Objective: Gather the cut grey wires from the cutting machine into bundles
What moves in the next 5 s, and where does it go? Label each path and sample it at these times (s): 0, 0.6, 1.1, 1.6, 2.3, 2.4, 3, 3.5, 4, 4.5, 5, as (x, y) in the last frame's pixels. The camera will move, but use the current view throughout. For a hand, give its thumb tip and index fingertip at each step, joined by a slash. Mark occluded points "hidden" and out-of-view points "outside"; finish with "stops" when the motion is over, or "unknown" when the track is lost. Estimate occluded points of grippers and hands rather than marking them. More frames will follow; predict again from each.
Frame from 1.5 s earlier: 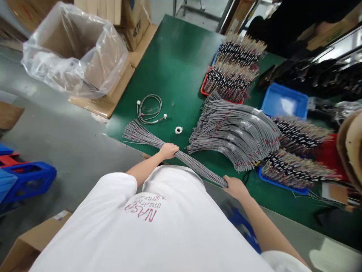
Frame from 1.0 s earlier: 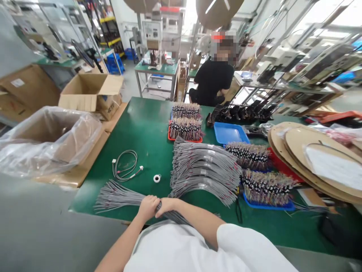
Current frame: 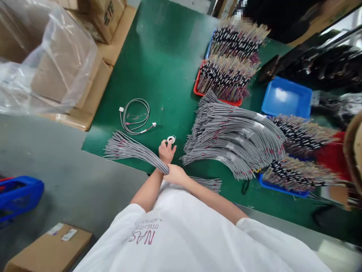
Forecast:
bundle of grey wires: (166, 169) (163, 172) (162, 172) stops
small white tape roll: (171, 140) (159, 174) (157, 175) (162, 158) (162, 161) (163, 162) (151, 178) (155, 169) (157, 161) (161, 161) (150, 182)
left hand: (175, 146)/(171, 141) (156, 172)/(160, 169) (152, 175)/(156, 176) (160, 161)/(159, 161) (159, 165)/(162, 156) (159, 164)/(164, 161) (146, 172)/(150, 174) (167, 147)/(163, 151) (154, 174)/(151, 164) (160, 162)/(161, 159) (153, 176)/(154, 179)
right hand: (165, 177)/(165, 172) (163, 180)/(163, 164) (161, 179)/(163, 174) (160, 179)/(162, 175) (162, 174)/(164, 170) (162, 174)/(164, 169) (160, 174)/(163, 170) stops

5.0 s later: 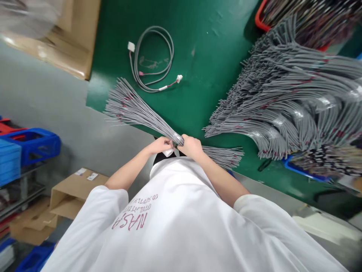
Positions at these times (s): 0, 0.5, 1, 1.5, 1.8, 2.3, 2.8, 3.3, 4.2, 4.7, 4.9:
bundle of grey wires: (179, 141) (177, 140) (180, 138) (178, 139) (180, 138) (178, 142) (179, 143) (179, 139) (178, 143) (184, 157) (182, 171)
small white tape roll: (168, 152) (171, 152) (177, 139) (182, 128) (180, 130) (169, 155) (191, 132) (181, 133) (174, 158) (187, 161) (196, 162)
left hand: (173, 146)/(173, 150) (163, 141)/(169, 146) (198, 112)/(187, 119) (173, 141)/(173, 130) (181, 135)/(183, 131) (173, 151)/(172, 148) (192, 122)/(186, 126) (168, 144)/(166, 138) (184, 153)/(178, 157) (219, 110)/(213, 104) (209, 114)/(206, 99)
right hand: (179, 146)/(182, 142) (179, 147)/(182, 142) (182, 144)/(182, 139) (180, 144)/(182, 139) (181, 144)/(184, 139) (178, 149)/(182, 144) (180, 148)/(183, 143) (181, 146)/(184, 141) (179, 150)/(183, 145) (185, 170)/(183, 163) (185, 185)/(182, 175)

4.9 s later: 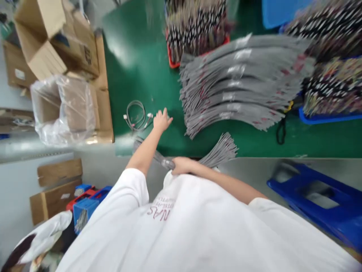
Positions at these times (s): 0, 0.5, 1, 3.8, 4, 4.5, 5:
bundle of grey wires: (171, 165) (174, 204) outside hidden hidden hidden hidden
left hand: (173, 119)/(167, 112) (170, 205)/(173, 197) outside unknown
right hand: (174, 175)/(175, 170) (171, 221)/(174, 210) outside unknown

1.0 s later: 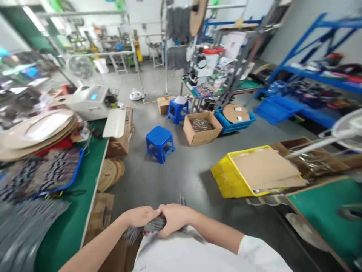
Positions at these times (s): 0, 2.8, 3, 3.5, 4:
bundle of grey wires: (158, 223) (159, 76) (160, 76) (163, 73) (165, 70)
left hand: (159, 212)/(149, 234) (142, 82)/(143, 83) (139, 78)/(140, 81) (147, 72)/(147, 73) (163, 68)/(162, 69)
right hand: (160, 236)/(157, 217) (159, 76)/(158, 76) (160, 76)/(160, 76) unknown

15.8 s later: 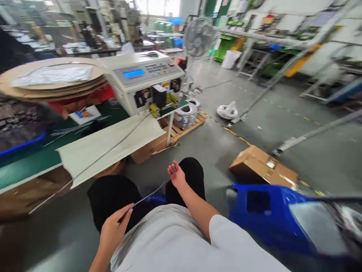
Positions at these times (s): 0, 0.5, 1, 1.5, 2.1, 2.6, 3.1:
cut grey wire: (129, 210) (131, 191) (146, 203) (140, 207) (133, 211) (137, 206) (139, 206)
cut grey wire: (93, 162) (93, 162) (113, 155) (112, 169) (122, 220) (132, 215) (137, 214)
left hand: (132, 212)/(134, 207) (132, 188)/(132, 182) (133, 143)/(124, 136) (123, 163)/(122, 162) (147, 199)/(146, 200) unknown
right hand: (175, 164)/(175, 162) (173, 156)/(172, 155) (169, 160)/(166, 161) (166, 161)/(163, 162) (170, 161)/(167, 160) (173, 161)/(171, 162) (170, 162)/(169, 163)

